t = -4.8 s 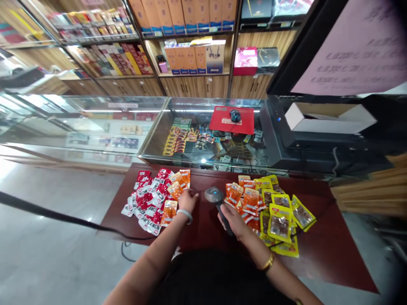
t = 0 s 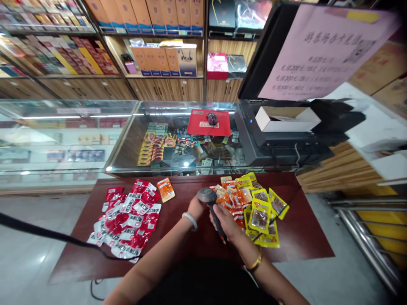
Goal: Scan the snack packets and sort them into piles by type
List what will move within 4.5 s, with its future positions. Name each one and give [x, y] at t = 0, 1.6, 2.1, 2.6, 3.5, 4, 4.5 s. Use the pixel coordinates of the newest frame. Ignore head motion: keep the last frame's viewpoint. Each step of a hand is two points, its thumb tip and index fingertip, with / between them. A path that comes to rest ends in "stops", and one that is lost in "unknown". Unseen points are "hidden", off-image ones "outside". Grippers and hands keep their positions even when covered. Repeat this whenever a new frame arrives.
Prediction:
handheld barcode scanner: [211, 203] [232, 214] [246, 222] [174, 234] [165, 220] [176, 206] [173, 208]
orange snack packet: [166, 190] [218, 203] [221, 194] hidden hidden hidden hidden
red and white snack packet: hidden hidden hidden hidden [154, 220] [171, 202] [192, 202]
right hand: [215, 205]/[212, 212] [238, 217]/[235, 226] [256, 227]/[250, 237] [181, 236]/[175, 241] [168, 220]/[168, 227] [181, 207]/[179, 214] [177, 209]/[175, 215]

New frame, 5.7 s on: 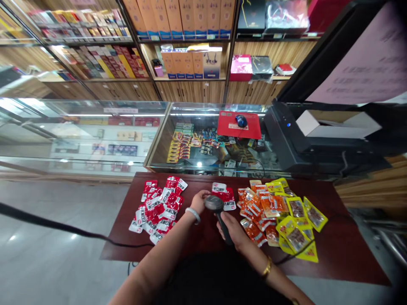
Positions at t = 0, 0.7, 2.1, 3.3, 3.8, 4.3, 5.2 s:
handheld barcode scanner: [217, 209] [212, 208] [215, 215] [210, 216] [213, 217] [207, 219] [216, 209]
red and white snack packet: [180, 186] [192, 191] hidden hidden hidden hidden hidden
red and white snack packet: hidden hidden [200, 193] [218, 193] [218, 193] [218, 193] hidden
red and white snack packet: hidden hidden hidden [193, 208] [199, 198] hidden hidden
red and white snack packet: hidden [175, 185] [175, 185] [175, 185] [175, 185] [175, 186] [203, 199]
left hand: [208, 196]/[209, 194] [196, 204]/[193, 191] [198, 192]/[196, 196] [188, 204]/[185, 202] [194, 195]/[193, 193] [179, 193]/[170, 185] [198, 202]/[199, 200]
right hand: [222, 213]/[219, 220] [216, 210]/[214, 218] [220, 217]/[217, 223] [214, 219]/[215, 227] [218, 220]/[216, 227] [212, 222]/[213, 229] [221, 213]/[220, 220]

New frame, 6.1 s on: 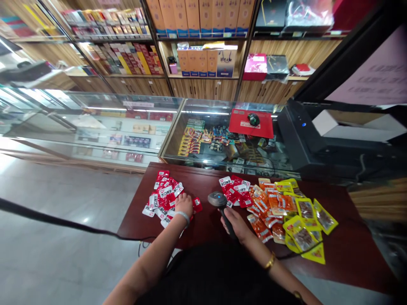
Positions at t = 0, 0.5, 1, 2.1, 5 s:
handheld barcode scanner: [220, 205] [225, 206] [222, 208] [218, 208] [231, 205]
red and white snack packet: [196, 205] [210, 199] hidden hidden hidden
left hand: [192, 210]/[189, 201] [214, 203]/[211, 197] [216, 203]/[215, 198] [195, 204]/[183, 187] [228, 199]/[228, 194]
right hand: [224, 209]/[223, 214] [230, 210]/[227, 216] [227, 212]/[225, 217] [222, 211]/[220, 216] [236, 209]/[233, 215]

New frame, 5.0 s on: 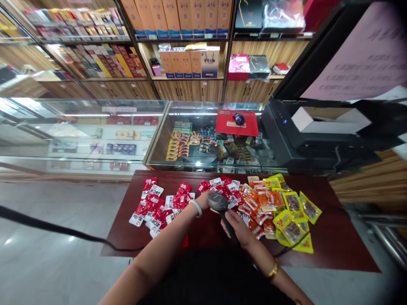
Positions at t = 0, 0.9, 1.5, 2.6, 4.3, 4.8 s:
handheld barcode scanner: [221, 208] [222, 212] [214, 218] [213, 214] [221, 209] [222, 210]
left hand: [218, 202]/[218, 197] [205, 188]/[201, 190] [204, 197]/[201, 193] [191, 208]/[184, 211] [199, 202]/[196, 198] [196, 203]/[189, 198]
right hand: [225, 213]/[223, 218] [226, 216]/[224, 221] [219, 222]/[216, 225] [218, 218]/[215, 222] [226, 212]/[225, 220] [227, 214]/[227, 222]

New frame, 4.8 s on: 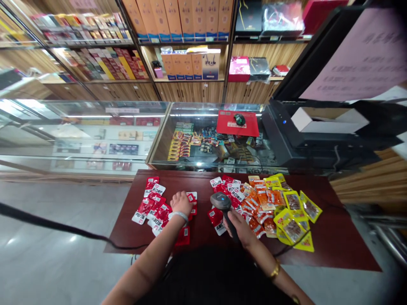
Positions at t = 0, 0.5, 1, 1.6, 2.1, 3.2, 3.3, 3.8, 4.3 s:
handheld barcode scanner: [223, 208] [223, 208] [222, 208] [220, 208] [218, 211] [215, 213] [216, 213] [219, 213] [220, 212]
red and white snack packet: hidden [193, 200] [204, 201] hidden hidden hidden hidden hidden hidden
red and white snack packet: hidden hidden [192, 198] [192, 198] [199, 190] hidden hidden hidden hidden
red and white snack packet: hidden hidden hidden hidden hidden [185, 215] [187, 212] [201, 204] hidden
left hand: [197, 201]/[191, 196] [190, 202]/[186, 199] [203, 202]/[201, 198] [192, 205]/[183, 201] [196, 192]/[194, 194] [181, 222]/[178, 211] [185, 218]/[182, 212] [201, 206]/[198, 206] [197, 214]/[198, 208]

